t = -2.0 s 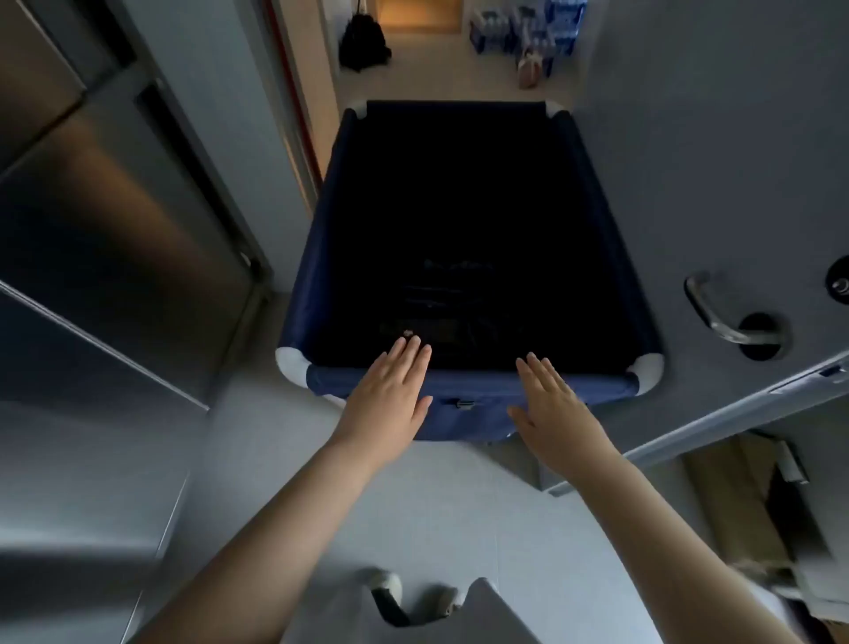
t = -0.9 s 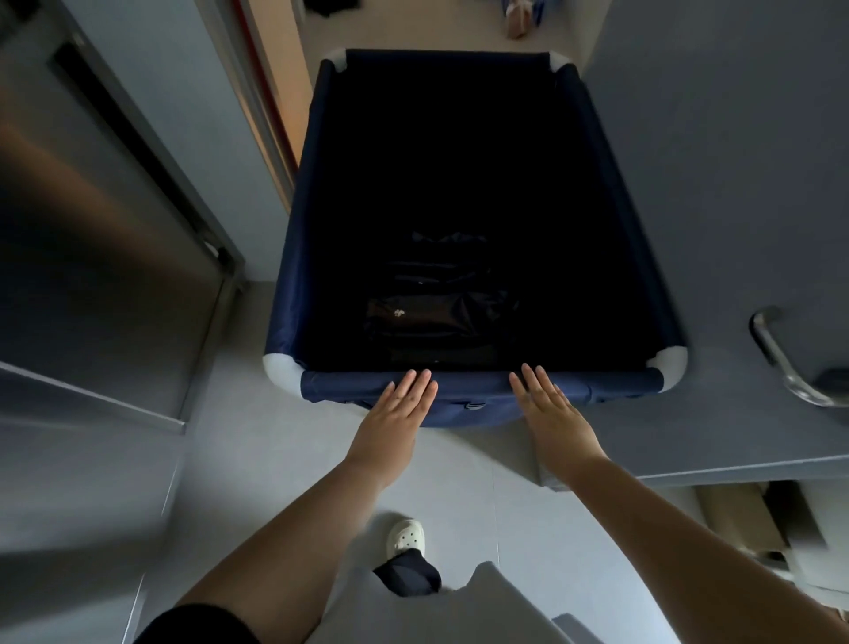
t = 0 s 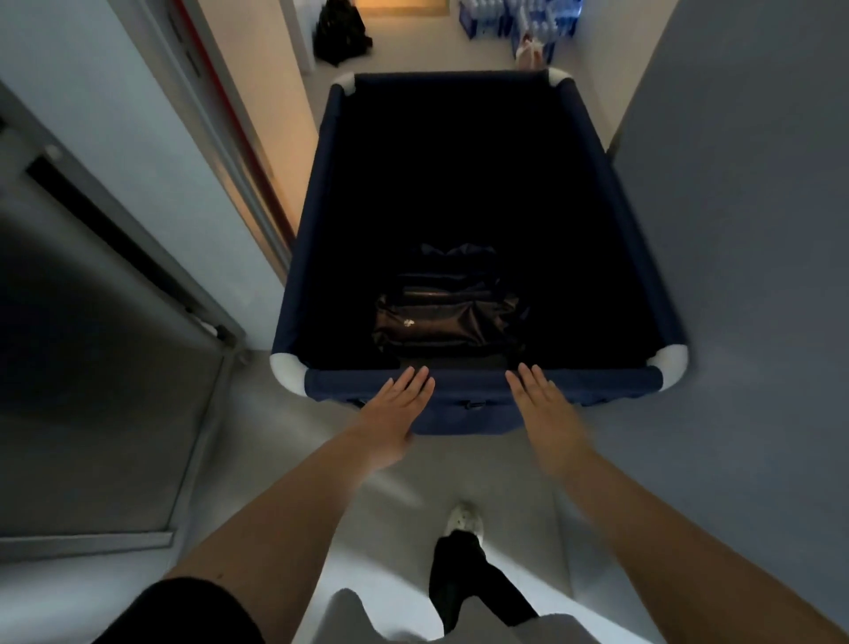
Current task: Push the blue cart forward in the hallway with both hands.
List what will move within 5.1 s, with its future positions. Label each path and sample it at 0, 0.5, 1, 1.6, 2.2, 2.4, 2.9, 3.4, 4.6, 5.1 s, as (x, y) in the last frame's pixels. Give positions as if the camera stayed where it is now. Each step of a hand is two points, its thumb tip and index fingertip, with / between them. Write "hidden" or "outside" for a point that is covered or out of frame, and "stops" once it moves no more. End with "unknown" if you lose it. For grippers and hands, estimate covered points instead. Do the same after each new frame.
blue fabric laundry cart: (467, 242) (467, 163) (455, 98) (462, 39) outside outside outside outside outside outside
left hand: (412, 418)/(430, 369) (413, 313)/(428, 274) (409, 221)/(426, 189) (418, 143)/(430, 117) (420, 80)/(437, 62) (422, 64)/(442, 46) (433, 32)/(450, 17) (441, 32)/(454, 15) (405, 31)/(417, 23) (387, 22)/(400, 18)
right hand: (533, 414)/(514, 361) (522, 308)/(497, 265) (500, 214)/(487, 183) (500, 146)/(481, 117) (496, 82)/(478, 62) (497, 66)/(479, 49) (498, 41)/(483, 22) (503, 26)/(486, 10) (426, 32)/(427, 24) (390, 26)/(397, 26)

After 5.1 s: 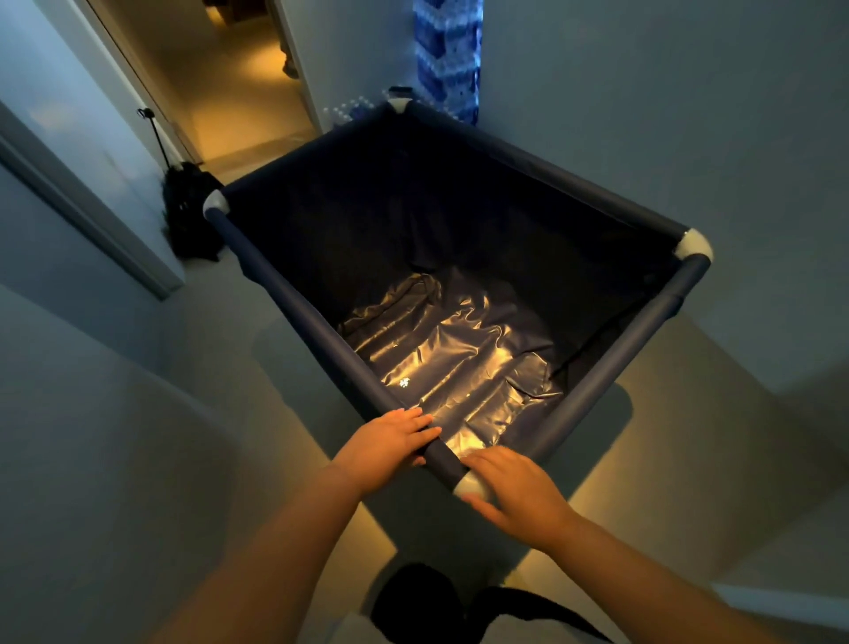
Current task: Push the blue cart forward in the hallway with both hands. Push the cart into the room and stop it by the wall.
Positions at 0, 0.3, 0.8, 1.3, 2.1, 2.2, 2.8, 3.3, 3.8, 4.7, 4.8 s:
blue fabric laundry cart: (448, 285) (432, 278) (390, 271) (348, 207) (350, 153) (351, 150) (349, 138) (383, 112) (413, 95) (385, 87) (378, 88)
left hand: (426, 449)/(443, 417) (379, 400)/(394, 371) (295, 308)/(315, 288) (241, 239)/(265, 215) (295, 142)/(315, 142) (306, 137)/(325, 137) (356, 115)/(366, 120) (408, 94)/(415, 100) (431, 96)/(435, 103) (393, 90)/(398, 92) (383, 94)/(387, 92)
right hand: (462, 494)/(462, 461) (407, 440)/(407, 406) (319, 338)/(320, 312) (241, 246)/(251, 224) (281, 143)/(303, 133) (291, 138)/(315, 129) (309, 130)/(335, 133) (375, 104)/(391, 99) (364, 98)/(365, 114) (333, 110)/(339, 114) (324, 110)/(331, 114)

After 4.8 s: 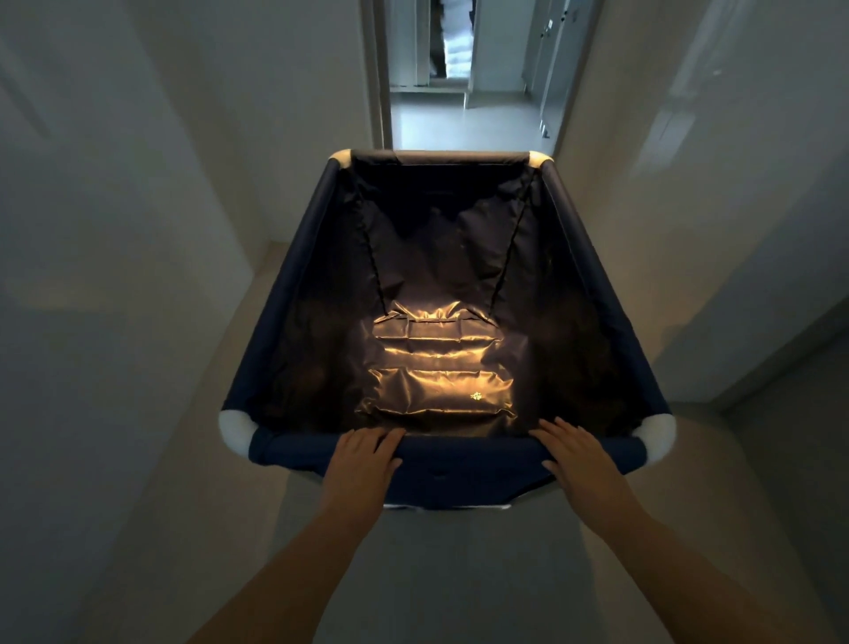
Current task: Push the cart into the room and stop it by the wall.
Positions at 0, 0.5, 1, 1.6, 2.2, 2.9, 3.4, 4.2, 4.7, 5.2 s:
blue fabric laundry cart: (446, 329) (509, 343) (581, 340) (646, 316) (584, 281) (476, 211) (414, 173) (343, 171) (350, 218) (392, 272)
left hand: (393, 473)/(395, 441) (519, 490)/(494, 474) (641, 513)/(619, 480) (734, 463)/(700, 447) (615, 428)/(600, 399) (474, 326)/(466, 302) (386, 263)/(384, 242) (276, 244)/(278, 228) (299, 324)/(299, 304) (365, 392)/(353, 383)
right hand: (540, 451)/(530, 420) (639, 460)/(620, 431) (743, 428)/(713, 405) (787, 381)/(755, 363) (693, 353)/(670, 336) (559, 275)/(545, 263) (472, 232)/(463, 221) (368, 241)/(366, 229) (411, 304)/(403, 288) (486, 365)/(473, 347)

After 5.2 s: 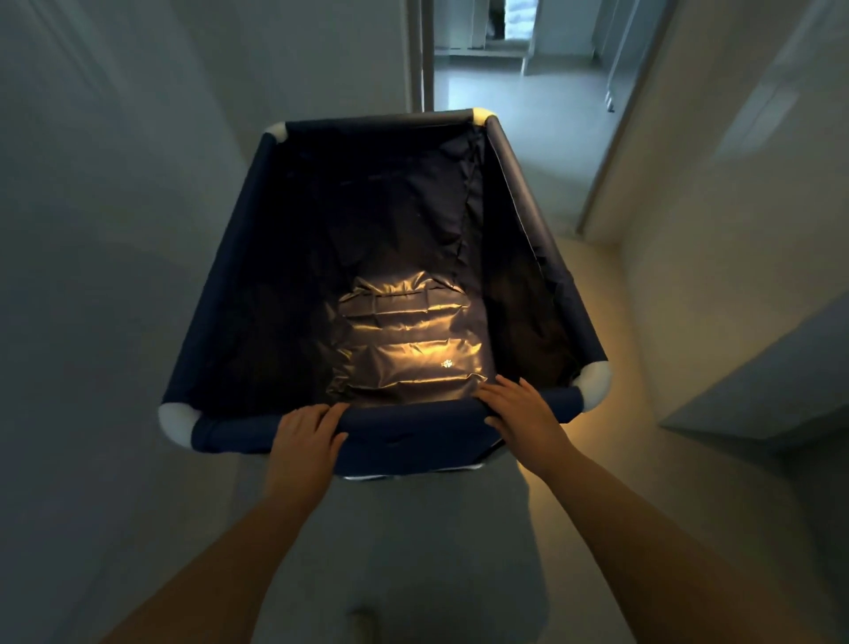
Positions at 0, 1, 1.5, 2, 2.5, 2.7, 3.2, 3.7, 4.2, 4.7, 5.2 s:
blue fabric laundry cart: (387, 292) (535, 320) (504, 267) (416, 200) (354, 153) (333, 140) (293, 127) (258, 115) (224, 109) (224, 128) (230, 120)
left hand: (341, 431)/(334, 413) (594, 481)/(563, 459) (535, 403)/(516, 384) (431, 311)/(418, 291) (346, 247)/(337, 233) (322, 209)/(312, 219) (247, 212)/(244, 197) (204, 165)/(203, 180) (161, 153)/(166, 175) (169, 183)/(173, 204) (178, 171)/(180, 190)
right hand: (485, 412)/(473, 387) (689, 398)/(663, 381) (629, 334)/(606, 320) (522, 260)/(505, 248) (434, 212)/(423, 201) (404, 200)/(395, 190) (335, 188)/(332, 175) (283, 181)/(285, 168) (240, 179)/(245, 166) (258, 198)/(260, 186) (263, 190)/(263, 177)

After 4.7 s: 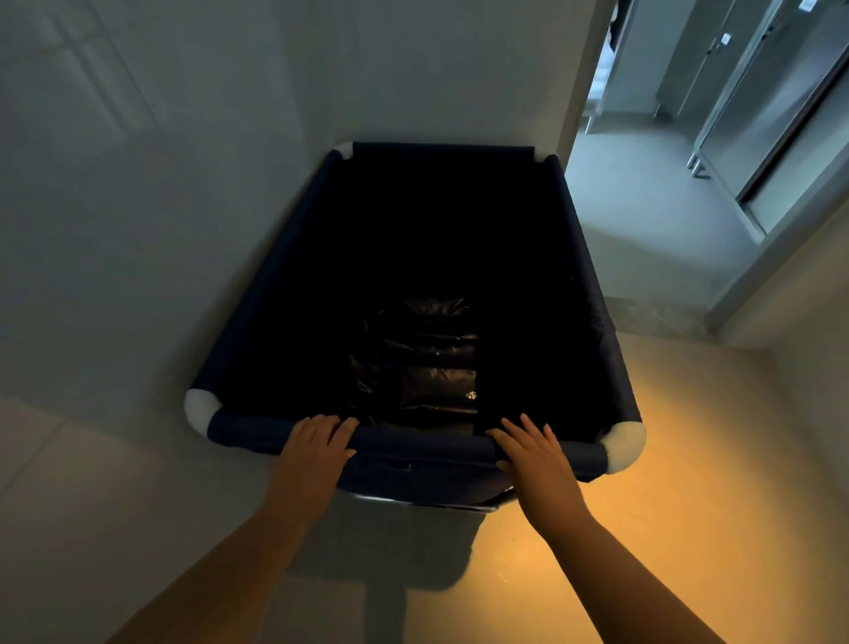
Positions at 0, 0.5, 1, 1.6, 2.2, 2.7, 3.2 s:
blue fabric laundry cart: (431, 321) (434, 304) (412, 265) (422, 261) (415, 256) stops
left hand: (357, 435)/(339, 444) (364, 404)/(344, 411) (331, 363)/(327, 363) (330, 378)/(332, 352) (333, 378)/(348, 349) stops
right hand: (496, 448)/(489, 418) (493, 424)/(485, 394) (456, 399)/(451, 370) stops

